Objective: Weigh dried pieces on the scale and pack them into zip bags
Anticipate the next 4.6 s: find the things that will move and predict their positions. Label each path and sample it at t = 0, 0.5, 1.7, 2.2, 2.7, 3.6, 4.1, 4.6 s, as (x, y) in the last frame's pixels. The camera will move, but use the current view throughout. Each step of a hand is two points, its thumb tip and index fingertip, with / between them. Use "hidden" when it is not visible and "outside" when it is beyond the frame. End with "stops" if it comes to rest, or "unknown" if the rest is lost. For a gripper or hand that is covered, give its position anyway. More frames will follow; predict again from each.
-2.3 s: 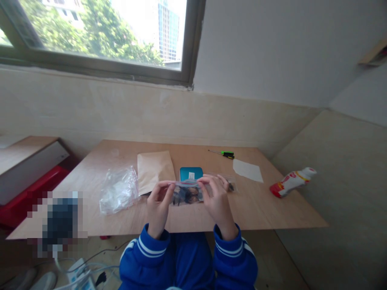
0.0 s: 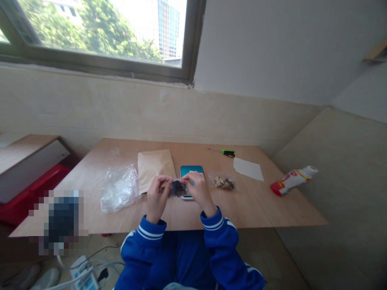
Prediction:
clear zip bag of dark dried pieces: (177, 188) (173, 188) (176, 192) (189, 194) (224, 179) (217, 171) stops
left hand: (171, 181)/(169, 180) (171, 183)/(171, 182) (159, 179)/(164, 183) (171, 181)/(177, 184) (158, 184)/(158, 175) (154, 177)/(158, 173) (156, 164)/(158, 161) (161, 168)/(164, 166)
right hand: (181, 178)/(180, 182) (177, 181)/(177, 183) (193, 179)/(189, 184) (209, 178)/(205, 183) (240, 170)/(238, 173) (224, 165)/(229, 163) (172, 172)/(162, 172) (160, 177)/(158, 176)

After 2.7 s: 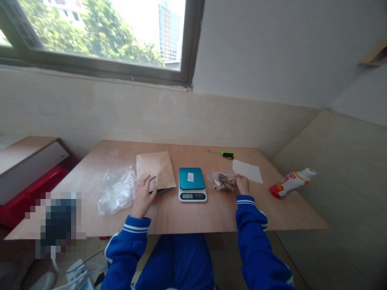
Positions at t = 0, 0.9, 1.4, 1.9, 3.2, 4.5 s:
clear zip bag of dark dried pieces: (223, 181) (216, 174) stops
left hand: (156, 187)/(156, 178) (152, 179)/(156, 176) (155, 166)/(157, 164) (160, 171)/(162, 168) (159, 166)/(161, 163) (161, 168)/(162, 165)
right hand: (239, 172)/(237, 176) (223, 167)/(228, 166) (170, 174)/(161, 175) (158, 179)/(157, 178) (167, 181)/(157, 181) (188, 180)/(190, 177)

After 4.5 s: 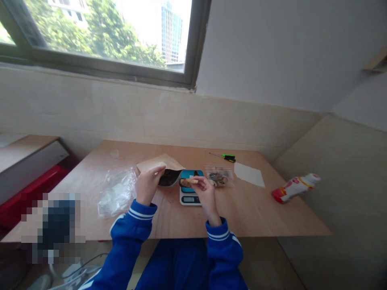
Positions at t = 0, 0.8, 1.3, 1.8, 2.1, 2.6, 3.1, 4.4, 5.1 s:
oblong tan dried slice: (193, 181) (204, 183) (202, 184) stops
narrow brown dried slice: hidden hidden hidden hidden hidden (166, 183) (190, 170) (186, 175) (186, 175)
left hand: (163, 170)/(164, 167) (162, 172)/(163, 169) (163, 175)/(163, 172) (162, 185)/(164, 180) (162, 184)/(164, 179) (162, 177)/(162, 173) (158, 174)/(158, 170) (163, 189)/(165, 183) (163, 188)/(166, 182)
right hand: (190, 183)/(191, 180) (207, 185)/(205, 183) (191, 187)/(182, 187) unknown

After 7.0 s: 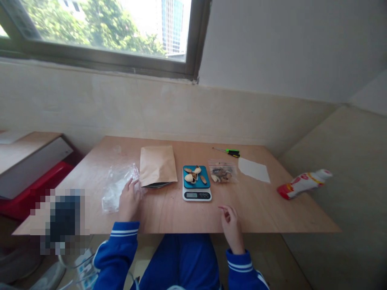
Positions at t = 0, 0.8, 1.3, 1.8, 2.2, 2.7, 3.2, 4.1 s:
small tan dried slice: hidden hidden hidden hidden hidden (162, 181) (206, 171) (203, 172)
left hand: (138, 190)/(140, 181) (134, 189)/(137, 188) (156, 181)/(160, 178) (156, 173)/(160, 170) (159, 174)/(164, 172) (157, 173)/(160, 171) (159, 181)/(162, 181) (136, 189)/(134, 185)
right hand: (223, 211)/(218, 208) (213, 211)/(208, 210) (193, 207)/(186, 206) (161, 177)/(157, 175) (160, 171)/(153, 167) (162, 182)/(159, 181) (207, 171)/(207, 170) (214, 201)/(209, 200)

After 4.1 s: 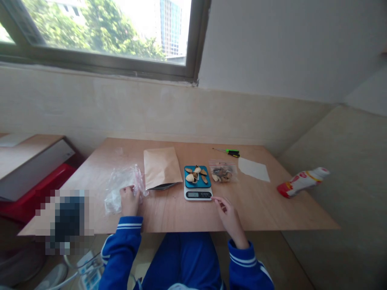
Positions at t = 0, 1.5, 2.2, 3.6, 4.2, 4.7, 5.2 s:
clear zip bag with red seal: hidden (168, 194) (172, 199) (179, 178) stops
round cream dried piece: (190, 177) (190, 177) (190, 177) (190, 177) (191, 177) (198, 175) (212, 170)
left hand: (138, 190)/(136, 186) (165, 195)/(163, 199) (165, 194)/(162, 194) (172, 171)/(169, 174) stops
right hand: (216, 200)/(211, 199) (176, 184)/(173, 188) (181, 198)/(177, 202) (197, 166)/(196, 161) (187, 183)/(190, 168) (195, 178)/(196, 171) (213, 167)/(204, 168)

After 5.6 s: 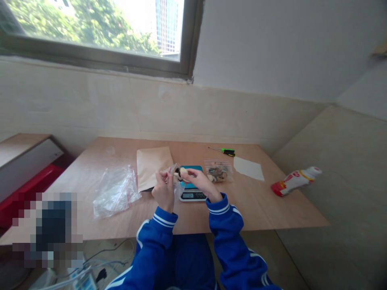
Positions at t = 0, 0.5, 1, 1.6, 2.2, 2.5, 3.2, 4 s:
clear zip bag with red seal: (173, 180) (170, 181) (170, 181) (174, 181) (186, 185) (188, 194) (191, 191) (188, 195)
narrow brown dried slice: (185, 170) (185, 170) (193, 161) hidden hidden hidden hidden hidden
round cream dried piece: (184, 172) (170, 191) (171, 194) (174, 195) (199, 192) (204, 197) (205, 194) (199, 199)
left hand: (169, 173)/(166, 175) (160, 173)/(157, 176) (161, 174)/(158, 178) (161, 176)/(158, 182) (165, 183)/(161, 173) (166, 184)/(167, 183) (165, 179)/(165, 181) (167, 184)/(167, 185)
right hand: (181, 174)/(178, 172) (188, 166)/(186, 163) (190, 163)/(191, 161) (176, 195)/(186, 170) (201, 182)/(199, 181) (210, 183)/(201, 179) (216, 182)/(205, 185) (197, 189)/(197, 189)

